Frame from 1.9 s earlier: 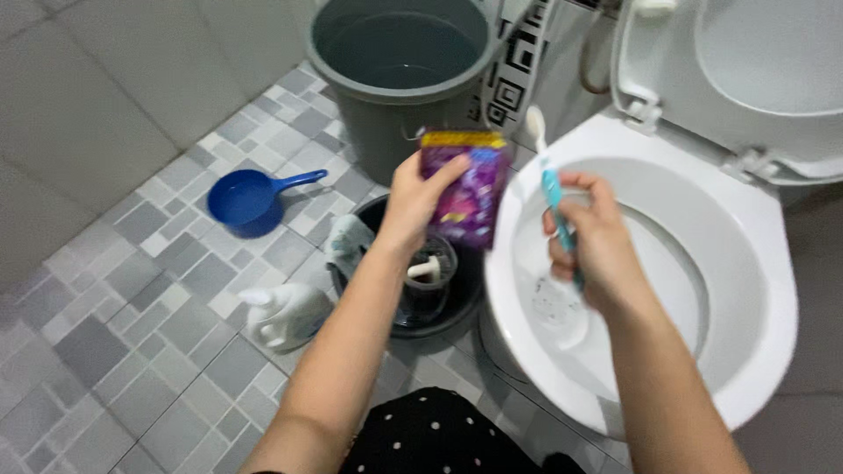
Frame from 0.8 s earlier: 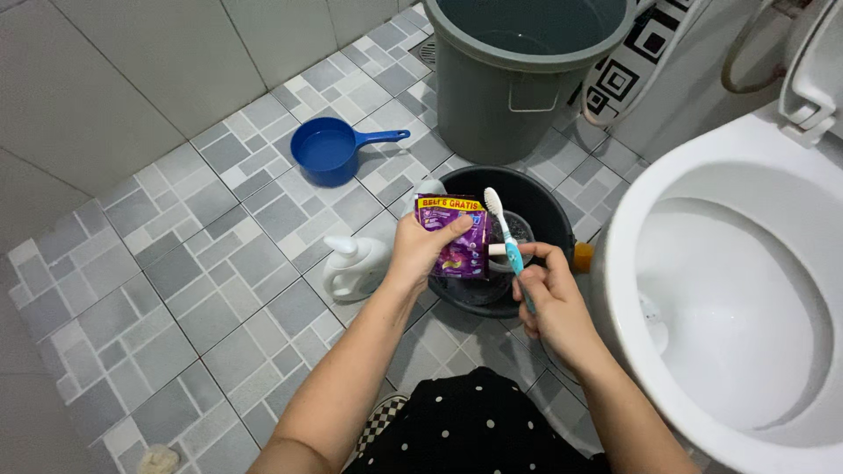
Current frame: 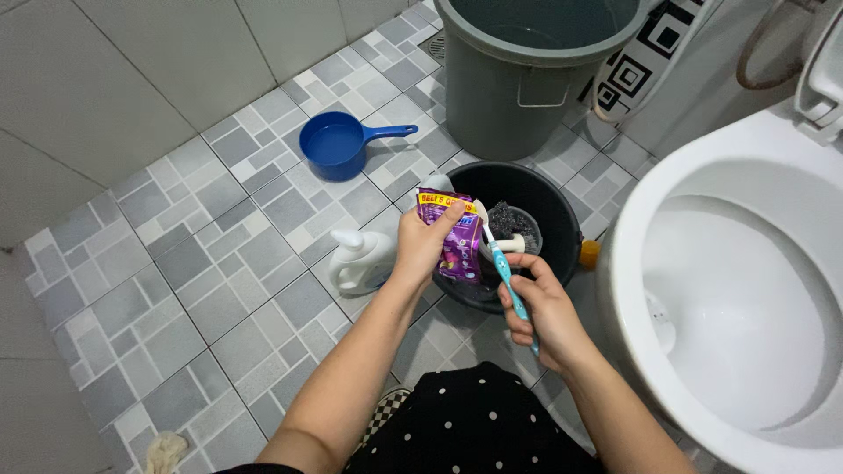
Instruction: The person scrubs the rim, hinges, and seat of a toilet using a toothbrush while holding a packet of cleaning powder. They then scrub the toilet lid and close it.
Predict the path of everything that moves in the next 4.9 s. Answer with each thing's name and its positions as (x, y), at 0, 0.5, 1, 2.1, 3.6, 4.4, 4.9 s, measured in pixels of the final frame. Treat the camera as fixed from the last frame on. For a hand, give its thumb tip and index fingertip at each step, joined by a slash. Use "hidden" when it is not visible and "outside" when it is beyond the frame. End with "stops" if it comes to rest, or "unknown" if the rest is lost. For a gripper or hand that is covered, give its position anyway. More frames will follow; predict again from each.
turquoise and white toothbrush: (506, 274) (513, 277) (508, 278) (522, 267) (545, 249) (525, 257) (506, 273)
purple cleaning powder packet: (452, 237) (463, 241) (460, 249) (465, 244) (493, 274) (480, 279) (455, 270)
left hand: (458, 205)/(461, 208) (461, 215)/(472, 214) (474, 224)/(473, 222) (467, 223)/(472, 217) (485, 251)/(492, 242) (490, 258)/(485, 254) (470, 245)/(469, 247)
right hand: (514, 278)/(502, 262) (520, 276)/(508, 261) (515, 279)/(503, 264) (510, 271)/(522, 255) (514, 274)/(519, 284) (499, 286)/(506, 275) (517, 285)/(510, 271)

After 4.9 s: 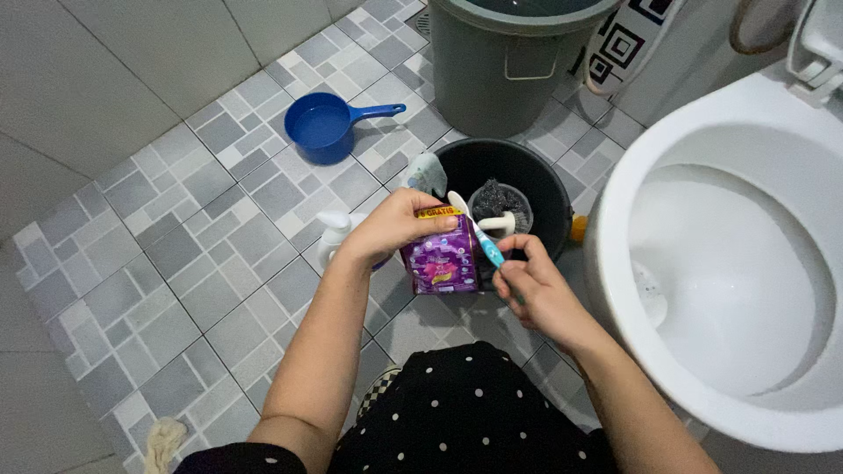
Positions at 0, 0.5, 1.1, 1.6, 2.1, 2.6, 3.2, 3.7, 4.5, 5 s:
turquoise and white toothbrush: (493, 253) (488, 257) (486, 260) (493, 251) (502, 229) (501, 235) (499, 262) (495, 264) (507, 256) (497, 223)
purple cleaning powder packet: (441, 252) (428, 255) (427, 253) (432, 258) (471, 268) (467, 275) (434, 259) (428, 265) (428, 269) (439, 251)
left hand: (456, 226)/(455, 228) (446, 222)/(446, 225) (443, 214)/(441, 227) (449, 223)/(448, 232) (500, 257)/(489, 245) (489, 241)/(488, 242) (449, 221)/(451, 226) (450, 226)/(451, 234) (447, 234)/(447, 238) (443, 215)/(446, 216)
right hand: (504, 265)/(497, 250) (500, 268)/(492, 254) (498, 271)/(490, 257) (503, 259)/(498, 246) (485, 267)/(482, 266) (479, 265)/(472, 270) (518, 276)/(516, 268) (514, 277)/(511, 272) (521, 267)/(520, 261) (462, 278)/(475, 263)

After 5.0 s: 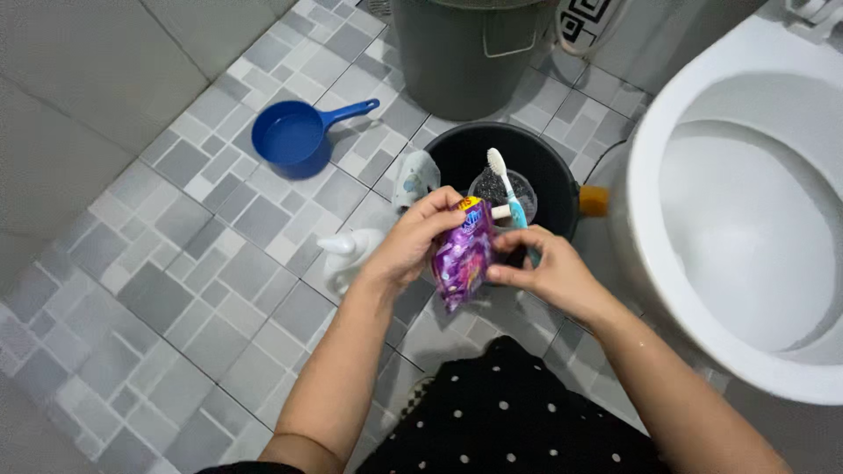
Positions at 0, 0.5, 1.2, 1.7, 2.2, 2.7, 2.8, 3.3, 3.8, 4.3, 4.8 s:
turquoise and white toothbrush: (518, 213) (547, 189) (521, 199) (519, 206) (522, 213) (508, 224) (509, 227) (507, 234) (520, 225) (591, 199) (822, 138)
purple cleaning powder packet: (462, 252) (487, 224) (505, 236) (498, 246) (473, 243) (449, 250) (448, 249) (443, 253) (445, 246) (501, 250) (523, 245)
left hand: (461, 215)/(463, 215) (488, 243)/(478, 193) (500, 238)/(491, 217) (502, 226)/(495, 220) (483, 219)/(475, 219) (457, 218)/(454, 226) (456, 216)/(454, 225) (449, 213)/(451, 227) (441, 209)/(444, 219) (481, 249)/(478, 247) (505, 238)/(490, 238)
right hand: (491, 276)/(500, 257) (530, 233)/(532, 218) (509, 226)/(501, 236) (506, 234)/(498, 244) (517, 244)/(513, 230) (529, 246)/(520, 235) (528, 247)/(519, 236) (527, 251)/(514, 244) (546, 241)/(535, 231) (606, 215)/(596, 192) (839, 152)/(833, 115)

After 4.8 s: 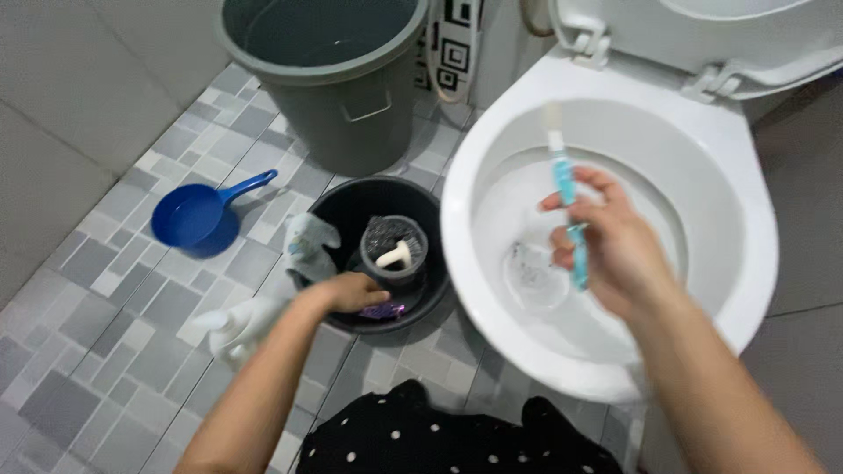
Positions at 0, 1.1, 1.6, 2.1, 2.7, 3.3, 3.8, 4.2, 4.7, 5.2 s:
turquoise and white toothbrush: (566, 192) (629, 83) (640, 94) (581, 94) (587, 71) (572, 115) (619, 91) (605, 84) (611, 101) (598, 93)
purple cleaning powder packet: (382, 309) hidden hidden hidden (357, 296) stops
left hand: (390, 297)/(383, 297) (550, 47)/(548, 34) (543, 62)/(549, 37) (541, 54)/(546, 27) (529, 46)/(545, 51) (536, 38)/(547, 46) (534, 36)/(542, 42) (536, 39)/(543, 49) (532, 40)/(539, 45) (531, 38)/(538, 43)
right hand: (573, 205)/(574, 170) (651, 115)/(639, 87) (663, 119)/(655, 96) (575, 79)/(578, 76) (609, 115)/(593, 86) (563, 130)/(566, 109) (650, 114)/(616, 91) (637, 104)/(604, 91) (648, 127)/(615, 110) (630, 117)/(600, 109)

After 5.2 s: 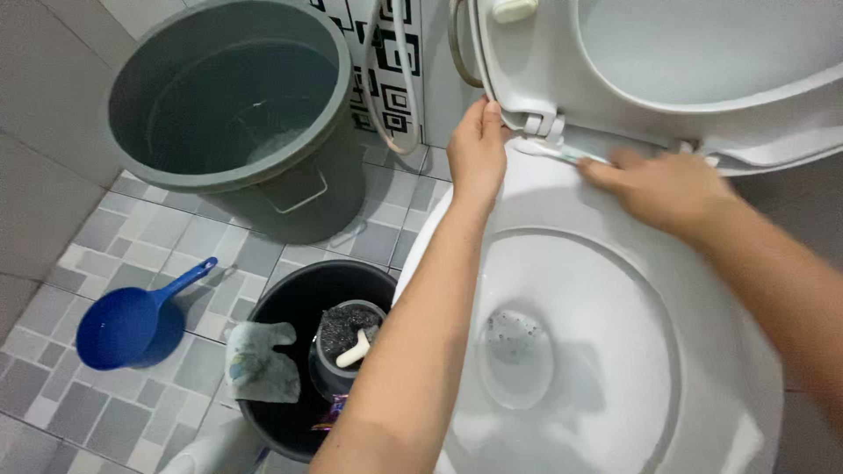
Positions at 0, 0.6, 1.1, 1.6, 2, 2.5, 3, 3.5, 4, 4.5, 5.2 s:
turquoise and white toothbrush: (580, 157) (561, 182) (548, 183) (553, 208) (599, 220) (537, 218) (475, 306) (447, 301) (433, 346) (588, 224) (581, 189)
left hand: (494, 106)/(502, 104) (494, 107)/(499, 103) (494, 110)/(501, 111) (492, 110)/(502, 115) (487, 109)/(495, 98) (328, 101)/(350, 78) (345, 229)/(367, 215) (321, 284)/(342, 272) (362, 288)/(373, 271) (492, 300)/(481, 249) (533, 257)/(530, 195)
right hand: (622, 187)/(584, 173) (552, 177)/(566, 162) (535, 184)/(558, 166) (536, 206)/(554, 189) (608, 249)/(604, 230) (571, 250)/(546, 228) (527, 333)/(507, 331) (499, 313)/(457, 301) (501, 347)/(440, 347) (609, 272)/(596, 247) (585, 231)/(579, 208)

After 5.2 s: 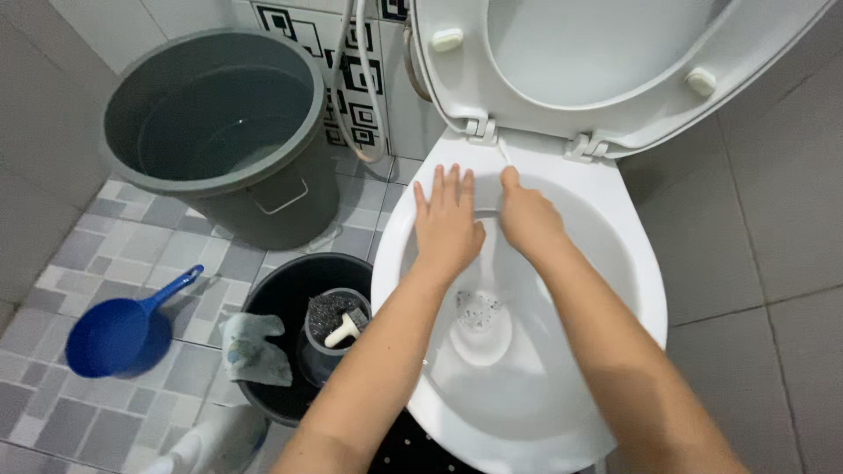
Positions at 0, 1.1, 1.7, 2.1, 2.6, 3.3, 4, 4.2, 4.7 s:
turquoise and white toothbrush: (510, 169) (565, 183) (572, 193) (563, 172) (556, 195) (524, 72) outside outside outside
white toilet seat: (593, 50) (593, 50) (593, 50) (593, 50) (593, 50) (593, 50) outside outside outside
left hand: (474, 225)/(467, 172) (468, 234)/(473, 185) (471, 233)/(475, 192) (472, 233)/(474, 193) (473, 233)/(475, 193) (471, 226)/(475, 189) (474, 210)/(465, 159) (465, 183)/(445, 142) outside
right hand: (515, 203)/(510, 185) (572, 215)/(567, 182) (577, 221)/(575, 188) (560, 203)/(567, 184) (566, 229)/(566, 202) (554, 87)/(553, 56) outside outside (548, 23)/(578, 31)

